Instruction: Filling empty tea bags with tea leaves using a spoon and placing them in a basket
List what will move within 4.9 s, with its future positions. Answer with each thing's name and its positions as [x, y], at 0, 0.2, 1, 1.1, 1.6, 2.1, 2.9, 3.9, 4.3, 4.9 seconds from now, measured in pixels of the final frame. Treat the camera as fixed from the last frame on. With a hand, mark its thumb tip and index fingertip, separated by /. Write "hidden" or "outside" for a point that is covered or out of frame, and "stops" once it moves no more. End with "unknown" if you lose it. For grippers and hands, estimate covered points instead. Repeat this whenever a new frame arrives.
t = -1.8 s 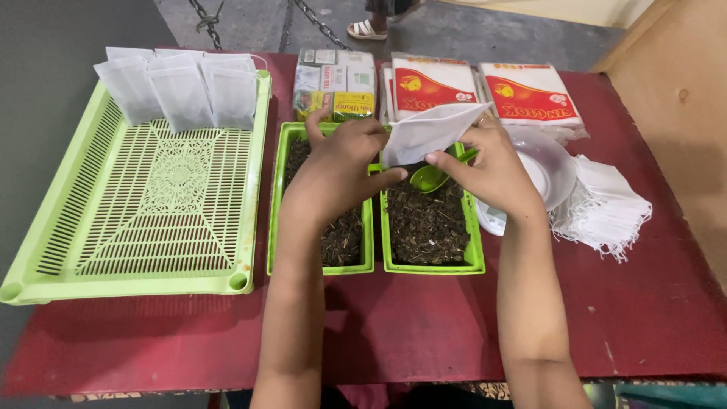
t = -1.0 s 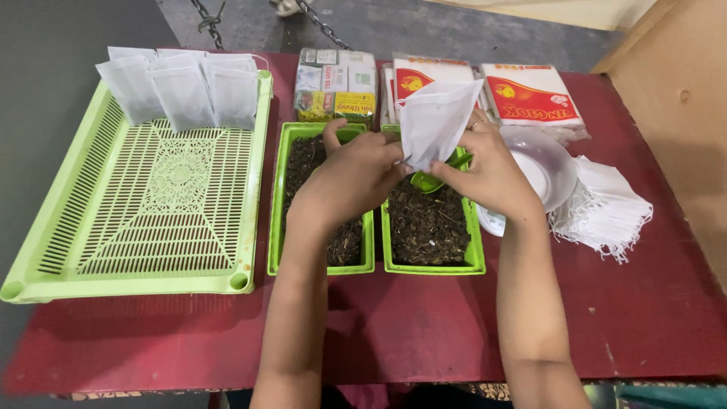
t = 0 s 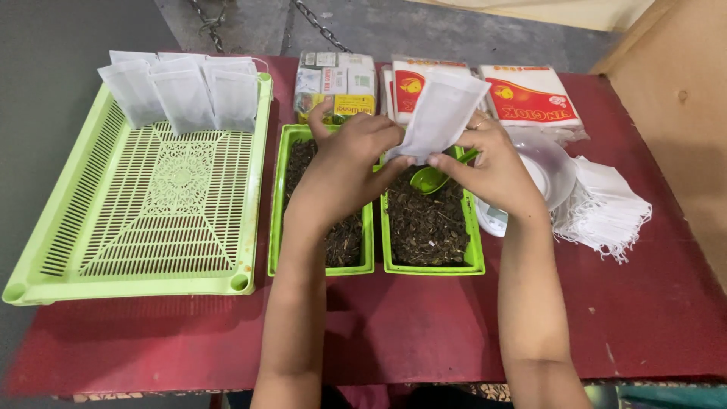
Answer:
white drawstring tea bag: [441, 116] [443, 113] [441, 138] [443, 137] [437, 135] [437, 129] [432, 148] [427, 153] [427, 167] [419, 171]
left hand: [407, 164]/[405, 150] [406, 153]/[401, 150] [409, 183]/[407, 160] [411, 178]/[406, 158] [432, 178]/[419, 162] [434, 174]/[421, 157] [439, 155]/[417, 132] [419, 152]/[399, 125] [433, 163]/[427, 147] [418, 153]/[415, 149]
right hand: [430, 162]/[425, 145] [433, 155]/[427, 138] [432, 155]/[434, 132] [438, 150]/[431, 145] [433, 151]/[447, 138] [440, 143]/[447, 139] [433, 145]/[467, 154] [441, 140]/[445, 135] [432, 143]/[438, 144] [433, 145]/[435, 143]

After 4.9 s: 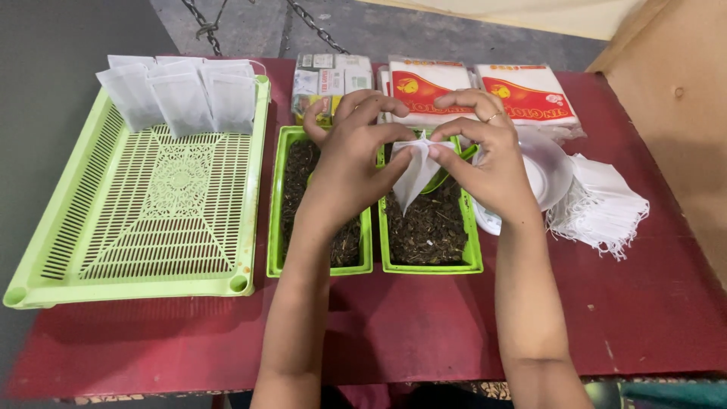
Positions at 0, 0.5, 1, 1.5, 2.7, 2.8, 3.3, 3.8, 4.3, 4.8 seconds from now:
white drawstring tea bag: [416, 170] [412, 182] [432, 159] [411, 143] [408, 147] [407, 148] [410, 151] [408, 151] [407, 154] [407, 157]
green plastic spoon: [442, 175] [442, 175] [442, 175] [442, 175] [428, 176] [425, 175] [432, 178] [449, 153] stops
left hand: [414, 153]/[412, 149] [419, 157]/[417, 158] [421, 197]/[417, 170] [386, 180]/[371, 161] [387, 177]/[372, 156] [388, 177]/[371, 156] [386, 180]/[373, 161] [386, 182]/[370, 164] [385, 178]/[367, 167] [380, 183]/[369, 167]
right hand: [429, 145]/[431, 142] [428, 151]/[432, 153] [460, 144]/[461, 135] [461, 128]/[459, 99] [450, 165]/[446, 159] [451, 159]/[449, 151] [448, 169]/[444, 161] [461, 144]/[463, 143] [472, 136]/[470, 135] [474, 139]/[470, 137]

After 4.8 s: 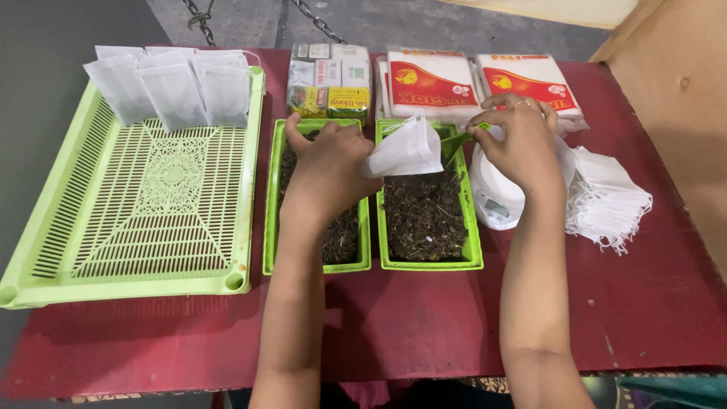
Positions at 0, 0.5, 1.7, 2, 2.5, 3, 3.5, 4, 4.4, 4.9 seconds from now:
white drawstring tea bag: [407, 151] [401, 154] [407, 154] [401, 148] [395, 142] [419, 132] [421, 131] [409, 112] [414, 100] [406, 106]
green plastic spoon: [453, 144] [464, 135] [449, 121] [474, 101] [439, 164] [434, 169] stops
left hand: [379, 177]/[367, 161] [376, 176]/[359, 167] [399, 192]/[381, 178] [389, 186]/[372, 179] [386, 179]/[361, 168] [411, 175]/[389, 158] [414, 174]/[395, 156] [421, 159]/[404, 131] [416, 156]/[401, 141] [423, 146]/[391, 121]
right hand: [475, 131]/[471, 129] [492, 118]/[491, 117] [498, 128]/[488, 117] [541, 117]/[532, 98] [463, 144]/[462, 143] [418, 171]/[416, 143] [435, 143]/[451, 145] [441, 143]/[445, 128] [447, 129]/[453, 128] [438, 130]/[444, 127]

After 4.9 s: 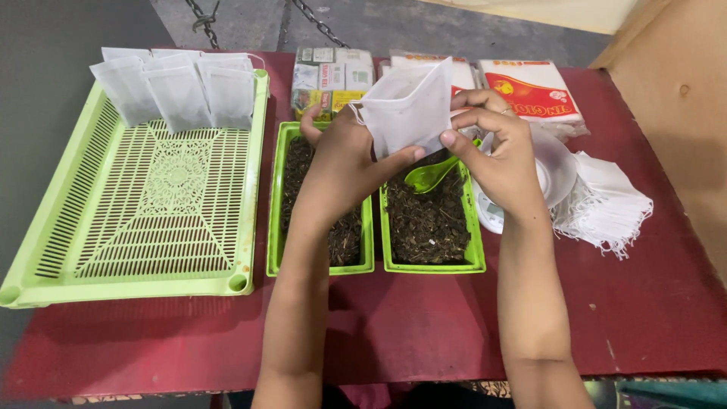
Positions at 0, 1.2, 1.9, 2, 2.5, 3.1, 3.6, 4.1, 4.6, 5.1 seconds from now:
white drawstring tea bag: [409, 111] [422, 110] [441, 151] [441, 147] [449, 140] [433, 155] [423, 164] [424, 169] [413, 173] [424, 167]
left hand: [425, 151]/[393, 126] [429, 164]/[412, 145] [420, 189]/[405, 173] [423, 191]/[404, 172] [426, 179]/[406, 168] [430, 145]/[424, 137] [422, 153]/[422, 128] [426, 151]/[422, 142] [417, 152]/[412, 151] [424, 208]/[412, 161]
right hand: [440, 135]/[446, 132] [422, 161]/[414, 147] [442, 162]/[445, 147] [447, 155]/[450, 146] [454, 145]/[457, 152] [425, 162]/[432, 143] [444, 142]/[442, 136] [435, 146]/[441, 140] [427, 155]/[428, 144] [447, 152]/[453, 141]

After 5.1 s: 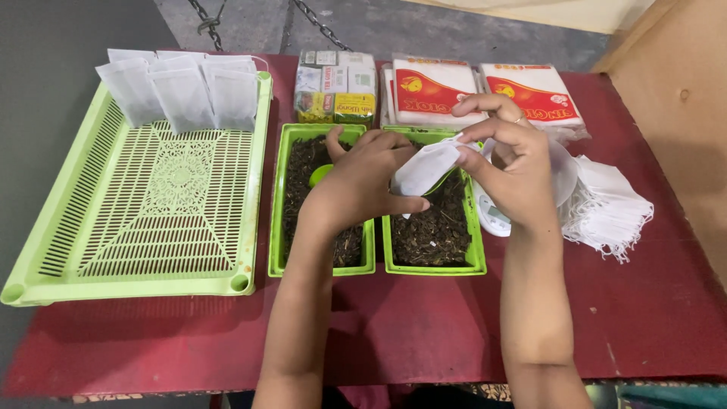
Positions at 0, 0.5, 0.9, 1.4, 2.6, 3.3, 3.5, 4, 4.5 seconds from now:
white drawstring tea bag: [427, 168] [407, 159] [409, 158] [408, 160] [406, 161] [402, 162] [402, 163] [400, 164] [391, 165]
green plastic spoon: [441, 182] [441, 182] [443, 178] [430, 177] [429, 179] [449, 153] [438, 160] [454, 156] [481, 131]
left hand: [426, 209]/[414, 162] [391, 198]/[378, 173] [394, 196]/[376, 172] [393, 196]/[375, 174] [387, 195]/[371, 178] [386, 195]/[366, 178] [388, 196]/[365, 179] [387, 196]/[365, 179] [372, 194]/[353, 191]
right hand: [450, 153]/[456, 143] [460, 149]/[459, 133] [468, 170]/[478, 167] [441, 160]/[443, 153] [436, 166]/[441, 162] [464, 133]/[468, 135] [442, 148]/[446, 148] [468, 135]/[476, 145] [527, 101]/[519, 118]

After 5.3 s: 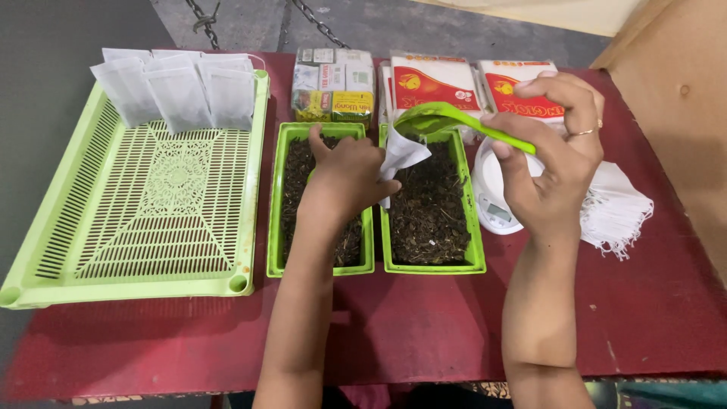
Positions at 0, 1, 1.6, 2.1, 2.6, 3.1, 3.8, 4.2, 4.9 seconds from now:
white drawstring tea bag: [401, 153] [397, 140] [414, 146] [417, 160] [434, 133] [432, 130] [423, 114] [441, 117] [442, 135]
green plastic spoon: [458, 119] [435, 165] [431, 171] stops
left hand: [397, 188]/[373, 181] [385, 173]/[371, 154] [414, 184]/[387, 144] [405, 152]/[411, 140] [402, 167]/[390, 131] [425, 173]/[404, 160] [416, 145]/[398, 141] [409, 165]/[399, 146] [411, 163]/[408, 150]
right hand: [504, 138]/[486, 118] [453, 137]/[463, 127] [435, 138]/[440, 130] [433, 144]/[432, 139] [469, 121]/[472, 115] [482, 118]/[477, 96] [412, 172]/[408, 154] [426, 165]/[422, 135] [429, 151]/[431, 129]

